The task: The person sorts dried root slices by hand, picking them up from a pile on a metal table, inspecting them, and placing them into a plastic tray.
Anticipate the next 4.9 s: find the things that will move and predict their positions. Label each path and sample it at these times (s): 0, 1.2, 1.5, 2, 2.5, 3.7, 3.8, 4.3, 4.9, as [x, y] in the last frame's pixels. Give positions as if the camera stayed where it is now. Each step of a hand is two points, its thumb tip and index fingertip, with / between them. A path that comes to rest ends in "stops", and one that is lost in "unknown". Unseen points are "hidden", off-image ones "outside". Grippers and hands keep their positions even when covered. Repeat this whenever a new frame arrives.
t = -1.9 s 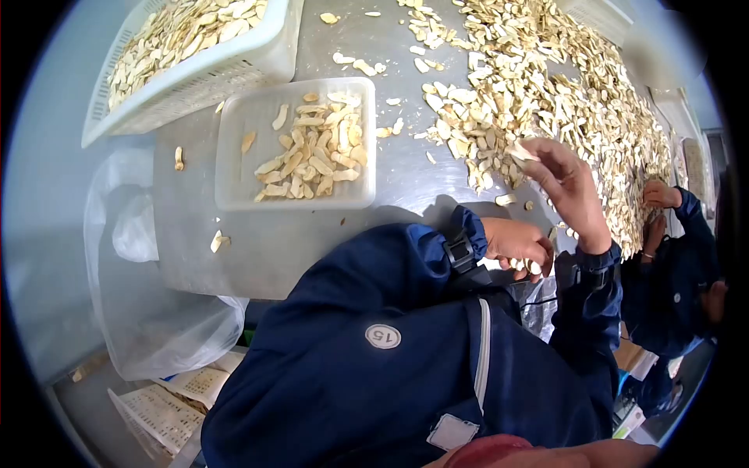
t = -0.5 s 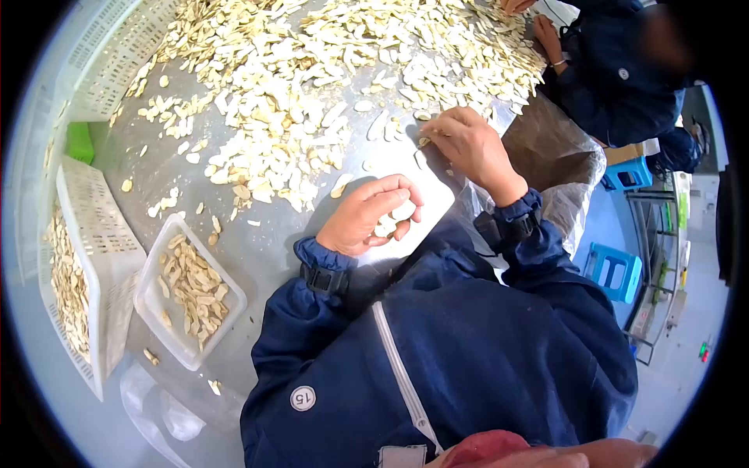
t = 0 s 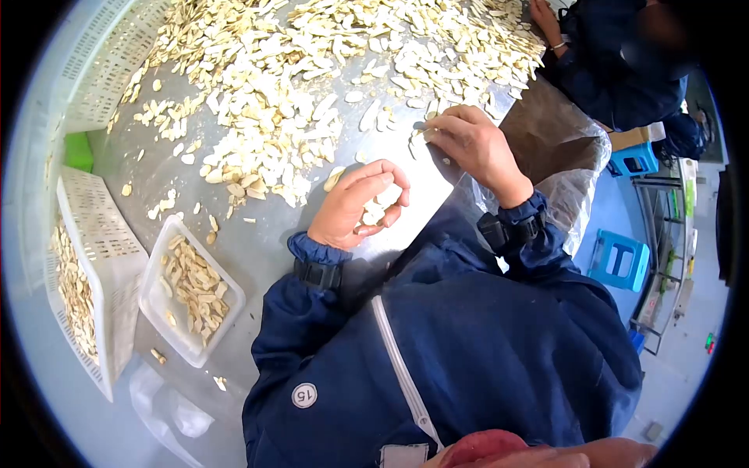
handful of pale root slices: [379, 205] [364, 191] [365, 187] [363, 187] [359, 189] [349, 186] [351, 186] [361, 190] [364, 196]
thin dried root slice: hidden [460, 118] [434, 120] [376, 117] hidden hidden hidden hidden hidden
left hand: [388, 173]/[403, 186] [355, 153]/[377, 162] [354, 153]/[378, 161] [354, 154]/[378, 160] [351, 156]/[369, 163] [348, 158]/[362, 157] [350, 157]/[362, 158] [362, 162]/[375, 163] [369, 168]/[378, 170]
right hand: [438, 136]/[432, 124] [474, 128]/[468, 118] [444, 128]/[442, 118] [387, 147]/[372, 124] [494, 102]/[495, 90] [324, 77]/[308, 55] [355, 80]/[339, 61] [355, 103]/[334, 77] [436, 106]/[426, 92]

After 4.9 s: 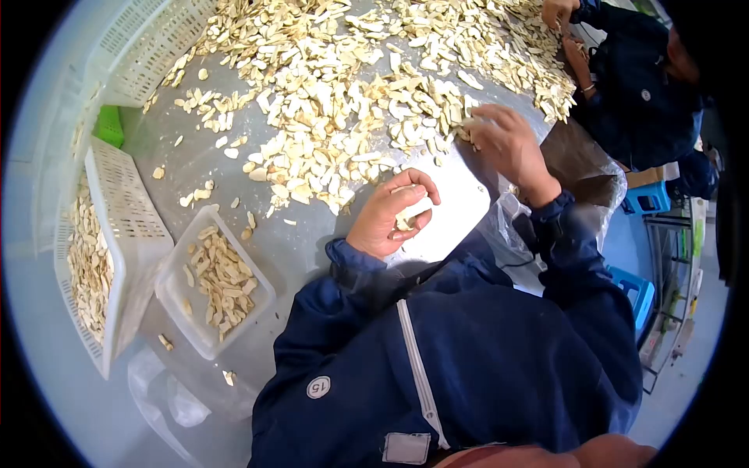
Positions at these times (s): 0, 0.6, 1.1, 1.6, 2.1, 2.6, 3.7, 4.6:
handful of pale root slices: [411, 213] [412, 211] [411, 210] [411, 210] [424, 233] [423, 235] [425, 227] [427, 227]
tan dried root slice: hidden hidden hidden [422, 105] [264, 190] hidden hidden hidden
left hand: [419, 188]/[426, 191] [419, 185]/[426, 189] [415, 179]/[425, 187] [416, 180]/[427, 189] [443, 211]/[449, 213] [442, 216]/[450, 222] [443, 209]/[450, 216] [443, 208]/[449, 215]
right hand: [479, 137]/[471, 123] [461, 109]/[454, 100] [435, 107]/[434, 98] [426, 110]/[422, 99] [300, 176]/[260, 149] [461, 125]/[453, 107] [485, 125]/[483, 117] [468, 139]/[471, 131]

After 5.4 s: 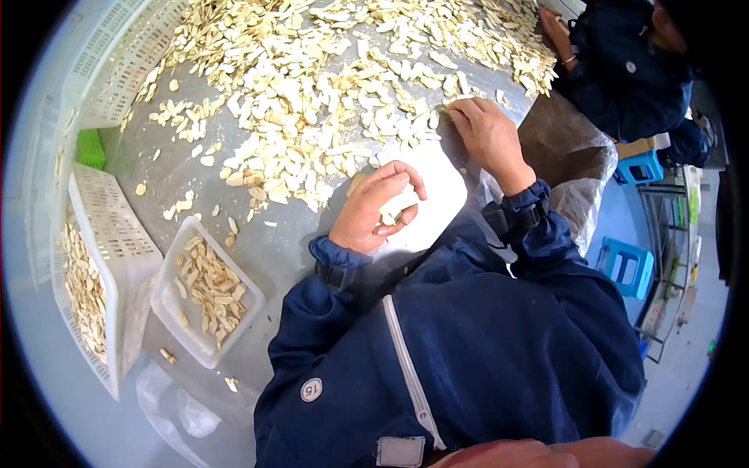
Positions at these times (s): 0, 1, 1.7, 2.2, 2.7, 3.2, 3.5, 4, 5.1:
handful of pale root slices: [397, 205] [392, 201] [395, 203] [398, 206] [408, 215] [419, 231] [407, 229] [394, 211] [384, 193]
yellowish dried root slice: hidden [449, 104] [446, 104] [481, 119] hidden hidden hidden hidden hidden
left hand: [402, 173]/[415, 185] [394, 172]/[412, 175] [401, 175]/[415, 181] [403, 179]/[416, 183] [418, 197]/[434, 200] [430, 223]/[445, 221] [424, 209]/[436, 214] [404, 182]/[419, 185] [376, 158]/[402, 160]
right hand: [454, 115]/[455, 108] [466, 103]/[461, 89] [460, 113]/[461, 104] [484, 123]/[480, 111] [437, 119]/[441, 110] [317, 141]/[284, 129] [435, 134]/[422, 121] [407, 74]/[401, 62] [418, 68]/[404, 52]

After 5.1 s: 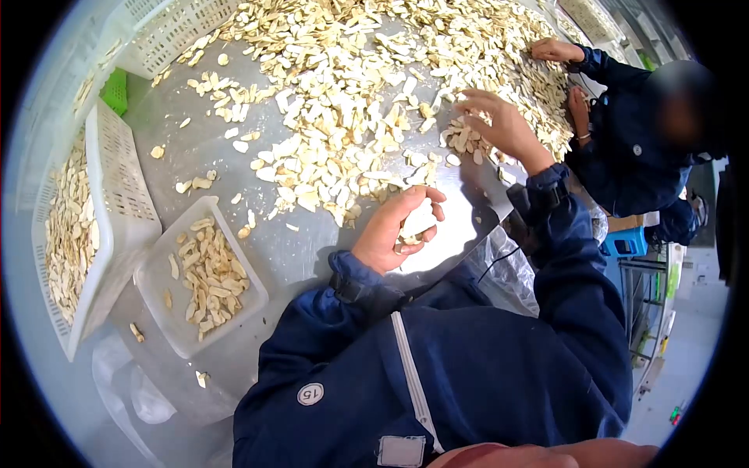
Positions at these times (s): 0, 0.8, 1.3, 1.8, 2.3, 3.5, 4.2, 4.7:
small dried root slice: hidden [424, 119] [389, 127] hidden hidden hidden hidden hidden
left hand: [418, 191]/[439, 198] [421, 202]/[434, 207] [427, 208]/[438, 215] [428, 207]/[439, 214] [434, 239]/[441, 218] [426, 205]/[437, 210] stops
right hand: [464, 119]/[455, 101] [441, 128]/[430, 118] [399, 132]/[388, 117] [413, 105]/[418, 96] [370, 139]/[361, 126] [471, 151]/[467, 142] [470, 184]/[463, 165] [471, 168]/[470, 157]

